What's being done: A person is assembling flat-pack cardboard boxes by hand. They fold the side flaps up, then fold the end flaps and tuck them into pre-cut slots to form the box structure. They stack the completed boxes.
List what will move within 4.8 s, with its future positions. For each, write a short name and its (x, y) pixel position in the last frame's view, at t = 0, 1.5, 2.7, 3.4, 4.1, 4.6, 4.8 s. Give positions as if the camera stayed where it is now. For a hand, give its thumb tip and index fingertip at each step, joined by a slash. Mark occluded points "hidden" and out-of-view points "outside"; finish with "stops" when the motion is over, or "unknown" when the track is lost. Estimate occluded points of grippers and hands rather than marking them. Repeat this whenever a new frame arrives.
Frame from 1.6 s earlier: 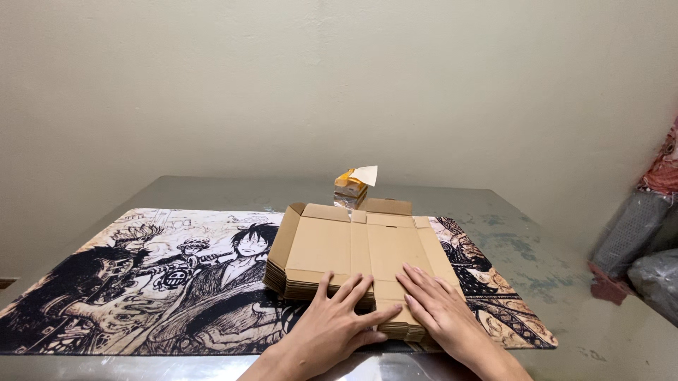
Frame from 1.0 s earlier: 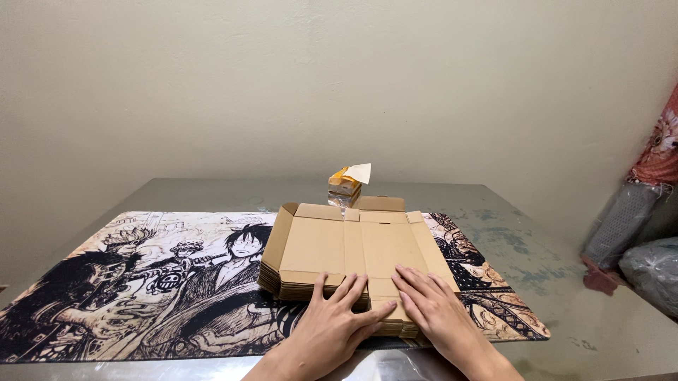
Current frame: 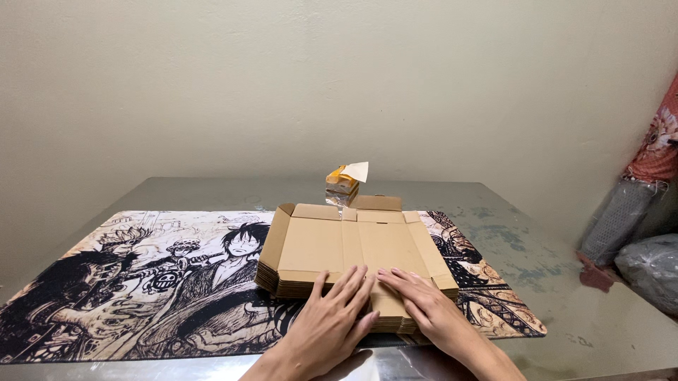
left hand: (378, 323)/(376, 279) (361, 314)/(360, 279) (341, 311)/(343, 271) (331, 307)/(338, 267) (312, 296)/(323, 272) (312, 304)/(322, 271) (313, 303)/(323, 272)
right hand: (401, 302)/(380, 282) (407, 311)/(370, 287) (411, 310)/(371, 286) stops

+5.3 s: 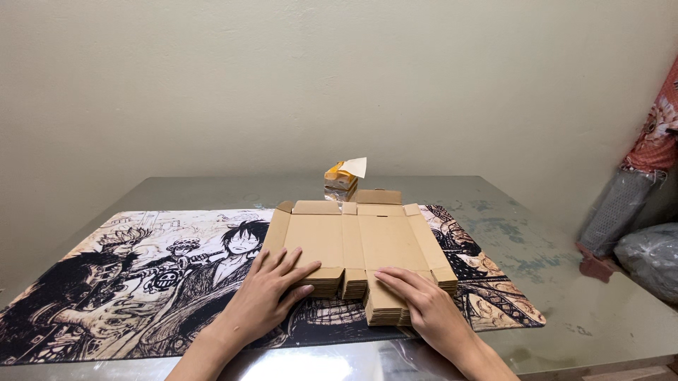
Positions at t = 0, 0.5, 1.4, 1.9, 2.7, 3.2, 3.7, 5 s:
left hand: (311, 294)/(321, 268) (303, 277)/(311, 262) (267, 267)/(262, 246) (267, 267)/(261, 247) (269, 267)/(262, 247) (269, 274)/(262, 248) (301, 294)/(269, 248) (300, 278)/(300, 257)
right hand: (413, 306)/(377, 279) (413, 306)/(377, 280) (412, 305)/(377, 280) (412, 305)/(377, 279) (413, 306)/(377, 280) (411, 304)/(376, 280) (433, 287)/(404, 270) (419, 285)/(400, 267)

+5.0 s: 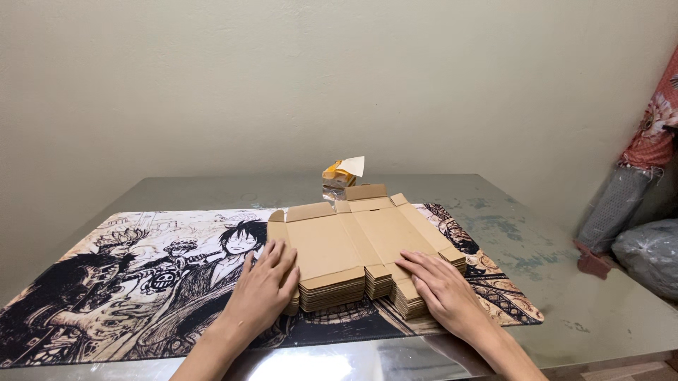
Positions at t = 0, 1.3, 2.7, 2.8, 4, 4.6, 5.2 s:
left hand: (298, 277)/(298, 256) (295, 276)/(298, 256) (295, 276)/(297, 254) (295, 277)/(297, 255) (296, 277)/(297, 253) (306, 279)/(298, 250) (314, 289)/(302, 252)

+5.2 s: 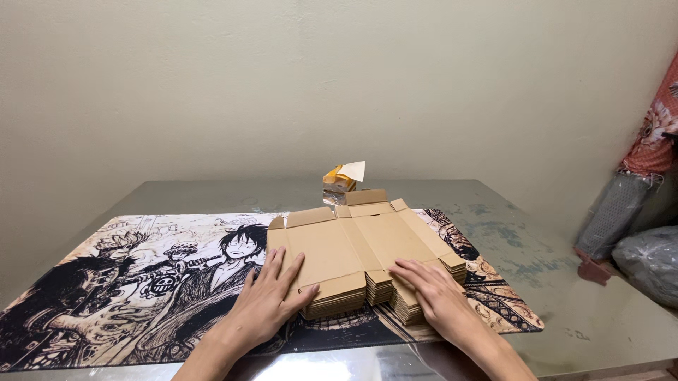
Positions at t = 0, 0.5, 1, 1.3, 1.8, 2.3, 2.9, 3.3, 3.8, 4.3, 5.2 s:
left hand: (314, 295)/(303, 258) (325, 300)/(331, 268) (366, 331)/(369, 288) (363, 331)/(367, 292) (363, 344)/(373, 293) (375, 349)/(389, 313) (336, 281)/(336, 255) (296, 270)/(281, 248) (328, 298)/(318, 319) (336, 305)/(318, 314) (343, 326)/(341, 295)
right hand: (413, 292)/(391, 273) (430, 295)/(391, 272) (450, 281)/(422, 262) (400, 292)/(391, 271) (400, 305)/(389, 274) (417, 295)/(399, 270) (410, 307)/(383, 279) (385, 298)/(385, 282) (431, 278)/(427, 263) (426, 279)/(427, 259) (425, 279)/(420, 258)

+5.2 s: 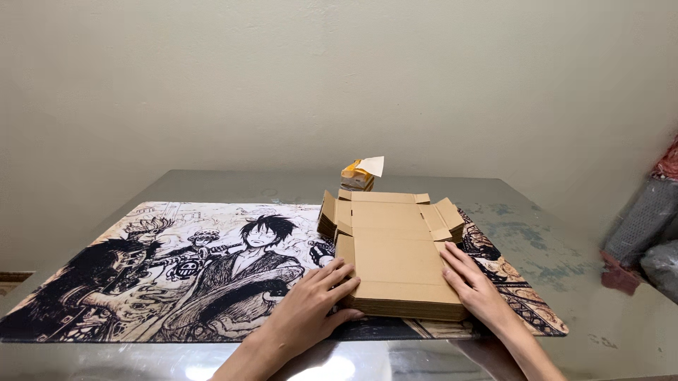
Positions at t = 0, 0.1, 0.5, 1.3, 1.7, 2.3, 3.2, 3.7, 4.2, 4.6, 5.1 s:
stack of flat brown cardboard box blanks: (392, 246) (391, 246) (391, 245) (390, 245) (391, 245) (389, 247) (377, 249) (379, 249) (379, 246) (392, 251) (390, 251)
left hand: (361, 318)/(359, 287) (362, 319)/(360, 286) (366, 319)/(361, 288) (367, 321)/(362, 288) (366, 320)/(362, 289) (382, 328)/(369, 291) (365, 291)/(349, 262) (336, 221)/(328, 205) (338, 264)/(303, 262) (366, 250)/(337, 268) (371, 283)/(362, 249)
right hand: (445, 276)/(440, 255) (447, 274)/(439, 254) (454, 274)/(443, 254) (456, 269)/(447, 255) (459, 275)/(447, 259) (453, 275)/(448, 254) (416, 293)/(405, 267) (421, 291)/(405, 268) (449, 258)/(437, 239) (455, 243)/(454, 237) (447, 237)/(445, 234)

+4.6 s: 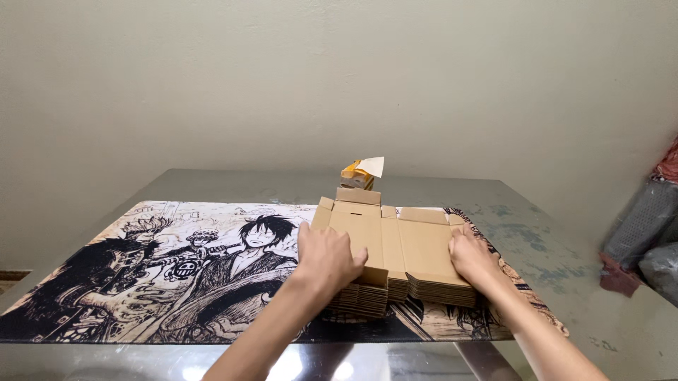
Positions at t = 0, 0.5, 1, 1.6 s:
left hand: (365, 251)/(336, 269) (371, 284)/(361, 250) (373, 302)/(367, 260) (377, 316)/(377, 269)
right hand: (454, 244)/(454, 238) (446, 238)/(445, 235) (440, 238)/(442, 237) (417, 263)/(418, 239)

